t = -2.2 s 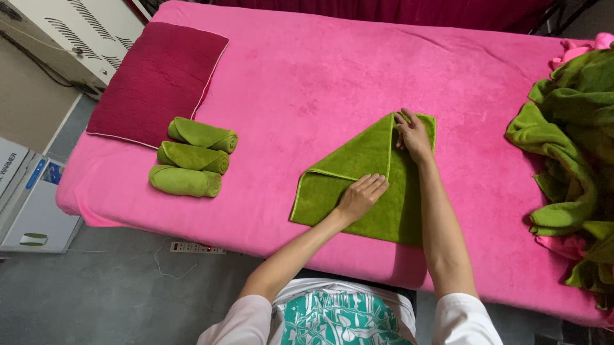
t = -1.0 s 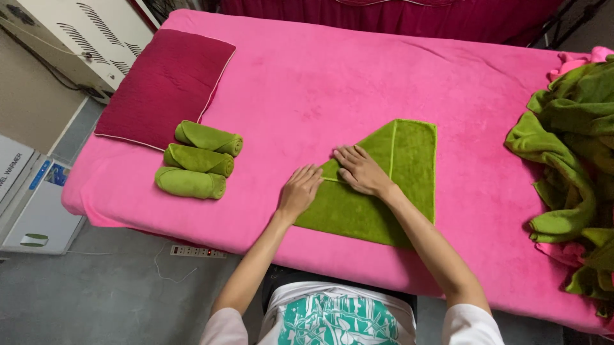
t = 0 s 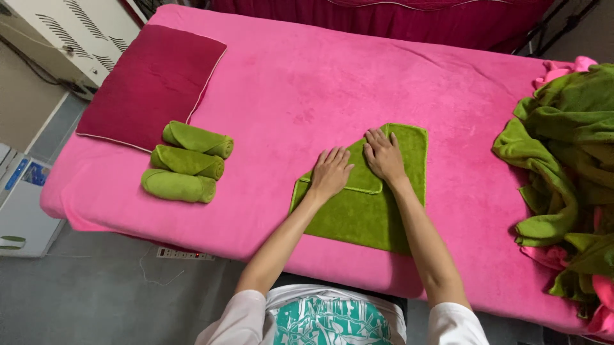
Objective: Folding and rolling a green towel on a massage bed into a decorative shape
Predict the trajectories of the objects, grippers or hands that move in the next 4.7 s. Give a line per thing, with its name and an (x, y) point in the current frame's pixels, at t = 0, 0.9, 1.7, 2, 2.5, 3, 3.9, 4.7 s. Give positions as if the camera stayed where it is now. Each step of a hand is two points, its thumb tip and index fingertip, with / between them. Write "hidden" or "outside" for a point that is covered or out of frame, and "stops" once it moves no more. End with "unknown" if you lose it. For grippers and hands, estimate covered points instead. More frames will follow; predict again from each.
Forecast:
left hand: (354, 163)/(349, 150) (301, 181)/(303, 179) (296, 180)/(295, 174) (295, 178)/(294, 176) (367, 202)/(367, 190) (368, 189)/(367, 190) (367, 184)/(359, 163) (302, 183)/(302, 180)
right hand: (364, 143)/(365, 129) (345, 155)/(342, 143) (380, 131)/(385, 121) (380, 131)/(384, 121) (381, 132)/(385, 124) (382, 132)/(386, 122) (382, 130)/(385, 122) (329, 162)/(323, 150)

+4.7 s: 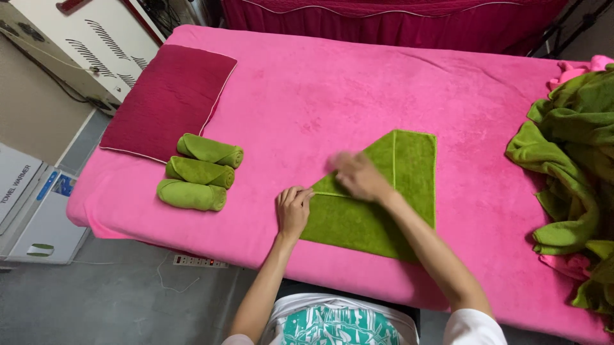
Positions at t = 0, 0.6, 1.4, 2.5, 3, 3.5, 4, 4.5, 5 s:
left hand: (312, 195)/(312, 192) (331, 187)/(320, 182) (322, 197)/(325, 187) (359, 182)/(353, 164) (340, 194)/(341, 180) (304, 194)/(307, 190) (304, 189)/(302, 179) (339, 199)/(333, 178) (304, 195)/(298, 180)
right hand: (338, 173)/(332, 162) (381, 138)/(382, 128) (382, 140)/(391, 127) (386, 136)/(394, 127) (387, 138)/(394, 122) (337, 172)/(333, 159) (383, 139)/(390, 125) (382, 141)/(383, 128) (388, 139)/(392, 129)

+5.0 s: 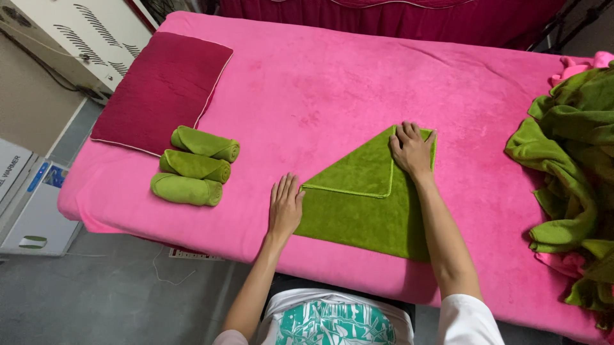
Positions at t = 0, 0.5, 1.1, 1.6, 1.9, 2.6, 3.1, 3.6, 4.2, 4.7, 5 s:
left hand: (303, 192)/(298, 176) (300, 195)/(293, 180) (357, 188)/(351, 169) (319, 191)/(318, 180) (320, 190)/(318, 180) (434, 281)/(438, 262) (435, 247)/(442, 234) (413, 191)/(412, 176) (444, 178)/(444, 157) (411, 203)/(414, 188) (384, 223)/(387, 208)
right hand: (390, 135)/(394, 125) (390, 133)/(393, 123) (397, 144)/(400, 131) (341, 173)/(337, 157) (390, 138)/(395, 123) (500, 248)/(489, 233) (476, 256)/(463, 234) (425, 233)/(424, 220) (440, 237)/(431, 222) (443, 232)/(432, 212) (435, 231)/(443, 214)

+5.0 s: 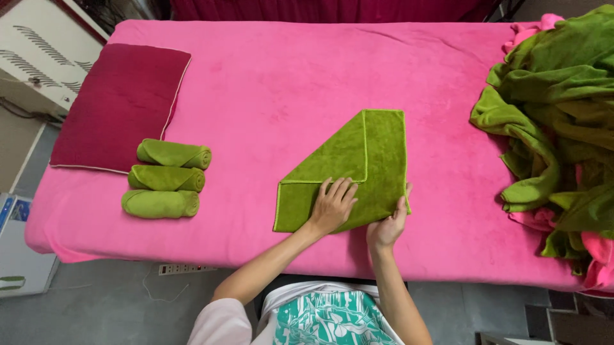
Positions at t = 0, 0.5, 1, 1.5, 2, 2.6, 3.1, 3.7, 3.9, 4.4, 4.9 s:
green towel with light green trim: (352, 176) (352, 175) (351, 174) (351, 171) (352, 170) (350, 171) (342, 172) (334, 171) (332, 169) (335, 162) (338, 162)
left hand: (357, 199)/(358, 184) (357, 198)/(358, 183) (398, 154)/(400, 143) (410, 143)/(408, 128) (392, 156)/(392, 142) (365, 182)/(368, 168) (335, 213)/(334, 195) (318, 228)/(312, 207) (317, 228)/(310, 206) (322, 147)/(315, 139) (320, 139)/(321, 137)
right hand: (404, 198)/(410, 182) (401, 197)/(412, 182) (401, 194)/(412, 181) (399, 187)/(413, 176) (403, 185)/(417, 174) (400, 183)/(416, 173) (396, 176)/(413, 167) (356, 144)/(377, 138) (343, 141)/(365, 133) (345, 129)/(359, 125) (351, 130)/(362, 123)

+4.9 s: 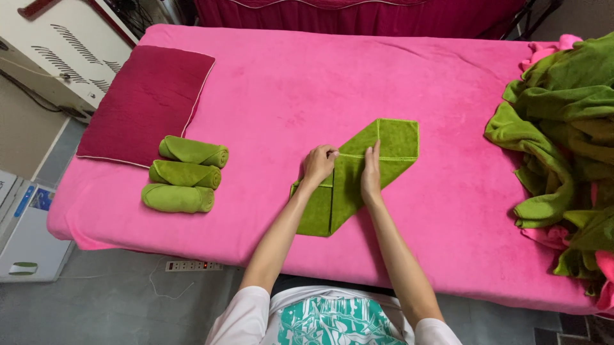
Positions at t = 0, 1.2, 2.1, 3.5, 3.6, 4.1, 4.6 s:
left hand: (337, 153)/(338, 151) (335, 155)/(335, 151) (335, 155)/(335, 153) (336, 156)/(338, 153) (351, 173)/(349, 162) (365, 254)/(362, 230) (356, 170)/(344, 149)
right hand: (371, 147)/(381, 139) (373, 164)/(382, 145) (332, 224)/(332, 198) (388, 176)/(391, 158) (376, 176)/(376, 158) (361, 182)/(359, 162) (391, 162)/(396, 145)

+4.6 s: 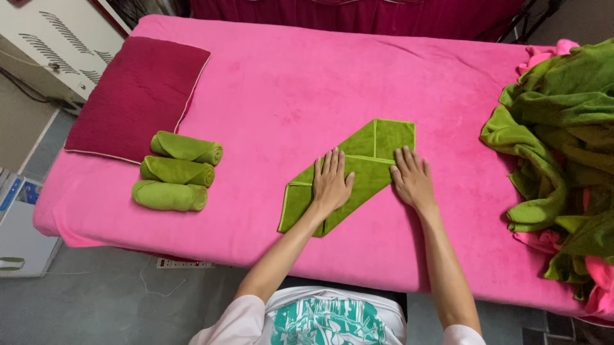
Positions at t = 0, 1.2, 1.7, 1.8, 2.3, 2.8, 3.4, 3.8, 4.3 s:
green towel with light green trim: (347, 177) (347, 177) (347, 177) (347, 177) (352, 179) (351, 181) (316, 177) (343, 183) (361, 179)
left hand: (353, 175)/(342, 153) (349, 169)/(343, 150) (349, 255)/(349, 218) (343, 254)/(343, 214) (331, 228)/(336, 219) (329, 240)/(335, 232) (290, 152)/(296, 148) (368, 104)/(369, 107) (402, 108)/(401, 113)
right hand: (389, 167)/(394, 150) (368, 189)/(365, 168) (374, 206)/(365, 178) (372, 207)/(365, 177) (370, 204)/(363, 177) (373, 194)/(367, 178) (353, 195)/(350, 187) (356, 178)/(353, 180) (376, 169)/(376, 170)

